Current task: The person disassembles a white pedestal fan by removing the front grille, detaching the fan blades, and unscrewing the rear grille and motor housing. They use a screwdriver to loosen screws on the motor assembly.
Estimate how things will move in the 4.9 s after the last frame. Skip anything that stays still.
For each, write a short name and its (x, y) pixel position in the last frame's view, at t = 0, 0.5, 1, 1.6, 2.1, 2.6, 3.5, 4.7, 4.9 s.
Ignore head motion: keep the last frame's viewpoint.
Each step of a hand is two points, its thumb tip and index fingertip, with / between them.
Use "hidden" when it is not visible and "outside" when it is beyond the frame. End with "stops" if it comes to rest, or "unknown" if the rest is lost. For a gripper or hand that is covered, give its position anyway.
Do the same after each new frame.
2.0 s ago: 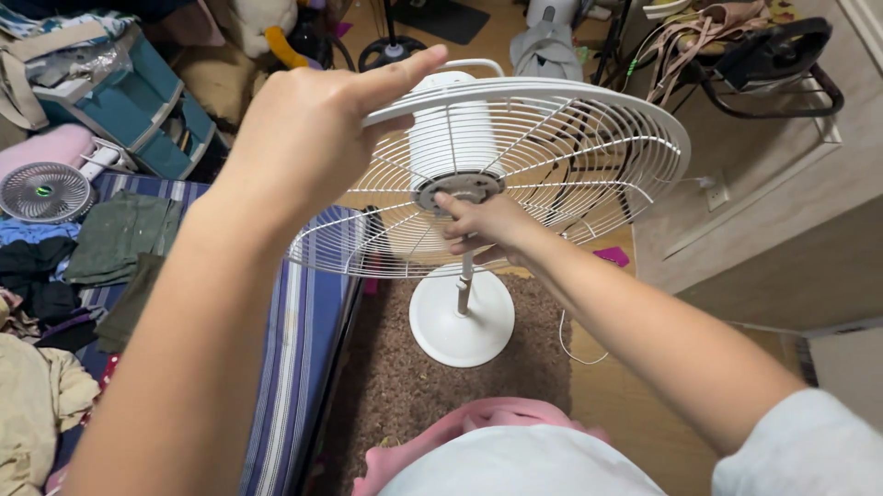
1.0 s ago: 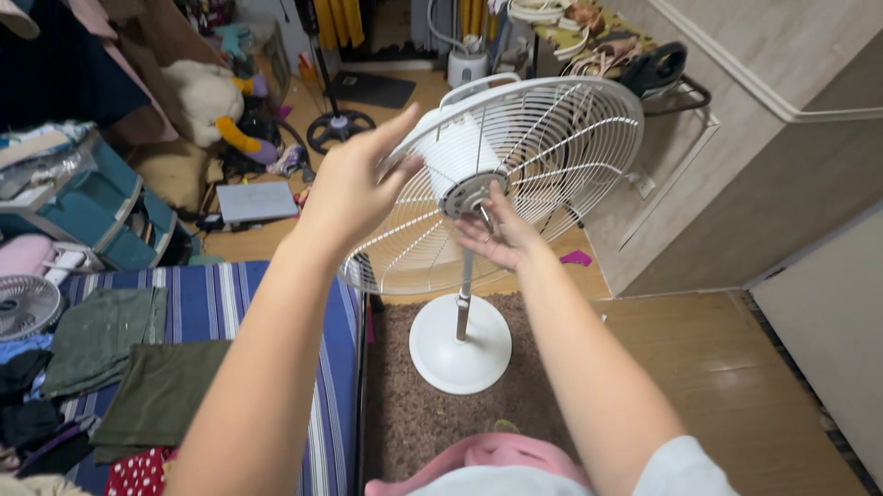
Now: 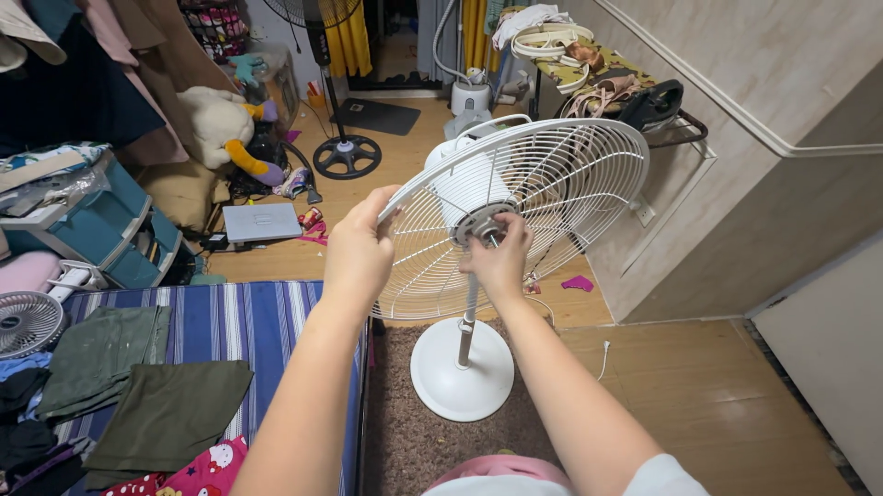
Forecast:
white rear fan grille with handle: (502, 216) (500, 211) (502, 205) (494, 193) (488, 193) (488, 193) (488, 192) (490, 205) (488, 202)
right hand: (467, 245)/(499, 217) (469, 236)/(500, 219) (475, 236)/(503, 227) (487, 232)/(507, 214) (505, 241)/(519, 226) (505, 229)/(507, 234) (466, 233)/(504, 203) (467, 243)/(493, 219) (468, 246)/(487, 225)

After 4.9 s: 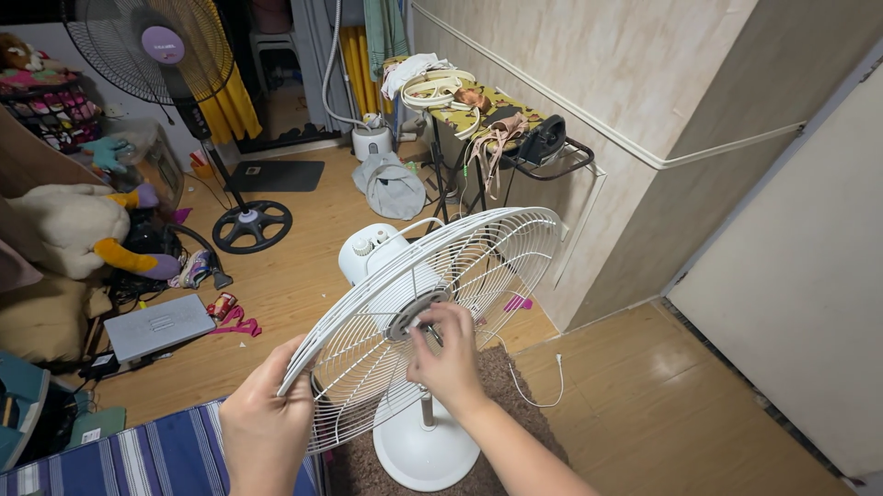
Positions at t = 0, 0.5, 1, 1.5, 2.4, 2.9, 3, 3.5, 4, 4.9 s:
right hand: (411, 349)/(426, 322) (407, 345)/(432, 309) (435, 316)/(443, 316) (416, 334)/(448, 307) (413, 341)/(441, 311) (428, 323)/(444, 317) (415, 336)/(441, 312) (435, 315)/(445, 315) (426, 332)/(438, 314) (449, 321)/(437, 316)

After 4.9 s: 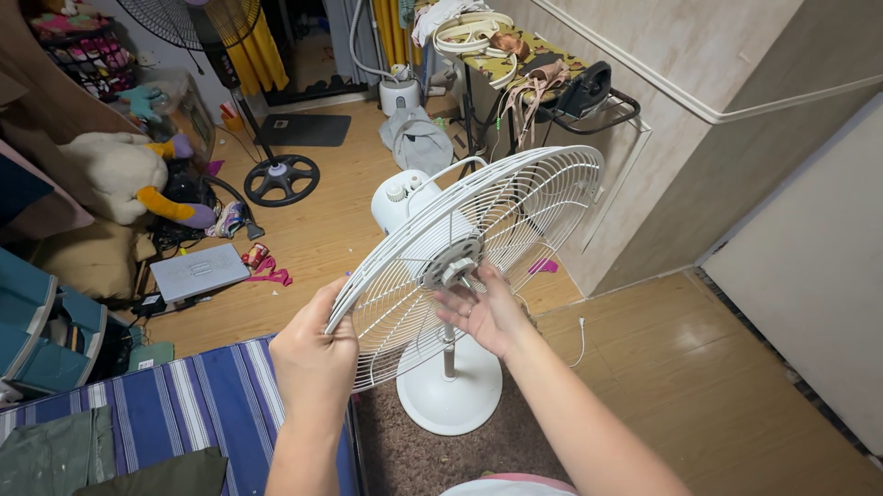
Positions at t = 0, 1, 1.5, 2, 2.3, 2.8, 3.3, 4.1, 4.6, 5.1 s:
white rear fan grille with handle: (458, 258) (459, 256) (478, 271) (501, 344) (504, 399) (516, 472) outside outside outside outside
white plastic grille lock nut: (458, 271) (464, 280) (483, 297) hidden hidden hidden hidden outside outside outside
left hand: (347, 311)/(345, 276) (343, 315)/(345, 280) (354, 340)/(365, 295) (361, 394)/(377, 351) (385, 466)/(401, 418) outside outside outside outside outside
right hand: (481, 269)/(468, 264) (484, 269)/(474, 270) (499, 287)/(489, 272) (513, 330)/(506, 325) (492, 368)/(491, 369) (486, 421)/(471, 432) outside outside outside outside

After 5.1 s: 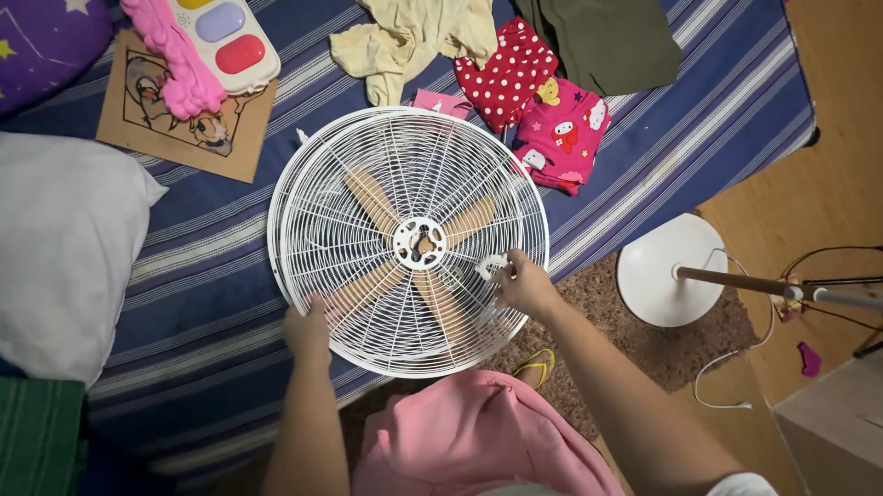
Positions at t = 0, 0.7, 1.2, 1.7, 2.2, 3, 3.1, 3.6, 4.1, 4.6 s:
white rear fan grille with handle: (415, 244) (417, 243) (460, 239) stops
white plastic grille lock nut: (493, 267) (493, 273) (468, 292) (459, 288) hidden hidden hidden hidden hidden hidden
left hand: (315, 295)/(310, 300) (317, 302)/(285, 288) (452, 335)/(452, 300) (465, 286)/(469, 272) (818, 358)/(833, 342) outside outside outside outside outside
right hand: (497, 279)/(503, 259) (496, 286)/(501, 273) (480, 312)/(483, 278) (553, 327)/(549, 309) (871, 414)/(868, 382) outside outside outside outside outside

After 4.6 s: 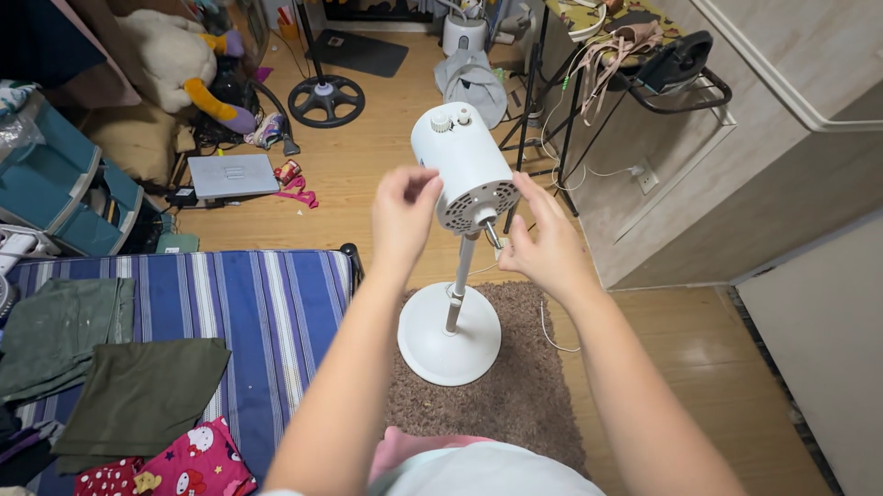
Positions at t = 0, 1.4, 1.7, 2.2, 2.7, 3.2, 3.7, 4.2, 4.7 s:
left hand: (443, 184)/(435, 179) (421, 232)/(422, 195) (442, 258)/(419, 212) (395, 239)/(401, 226) (381, 249)/(385, 240) (392, 258)/(393, 250) (371, 175)/(389, 178) (426, 140)/(436, 139) (424, 141)/(437, 148)
right hand: (515, 228)/(518, 180) (518, 208)/(513, 175) (527, 204)/(524, 175) (528, 207)/(531, 176) (555, 226)/(552, 218) (545, 261)/(541, 251) (538, 164)/(535, 151) (506, 100)/(473, 111) (511, 114)/(472, 128)

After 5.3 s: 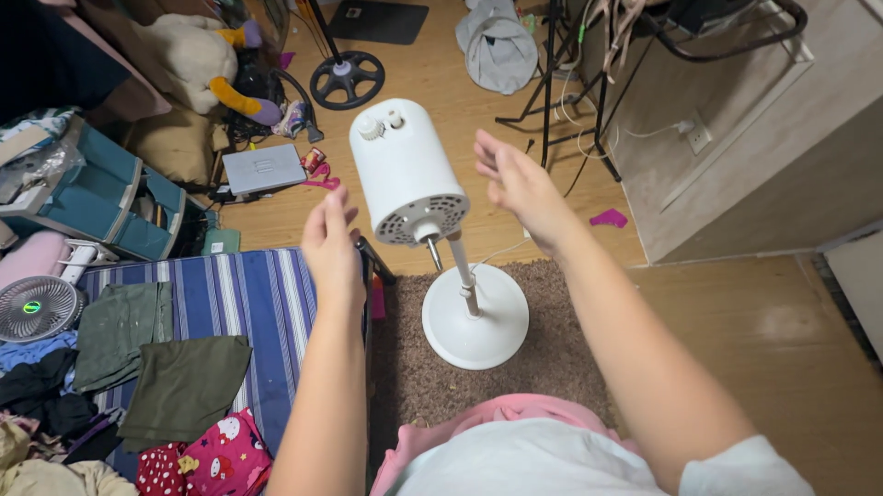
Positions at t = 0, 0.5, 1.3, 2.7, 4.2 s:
white pedestal fan motor head: (407, 171) (407, 171) (425, 175) hidden (402, 159)
black and blue screwdriver: hidden hidden hidden outside (363, 298)
left hand: (340, 200)/(341, 190) (372, 270)/(373, 224) (410, 244)/(384, 226) outside (383, 292)/(390, 287)
right hand: (500, 152)/(480, 137) (481, 223)/(463, 197) (494, 230)/(488, 195) (360, 304)/(358, 270) (382, 316)/(376, 266)

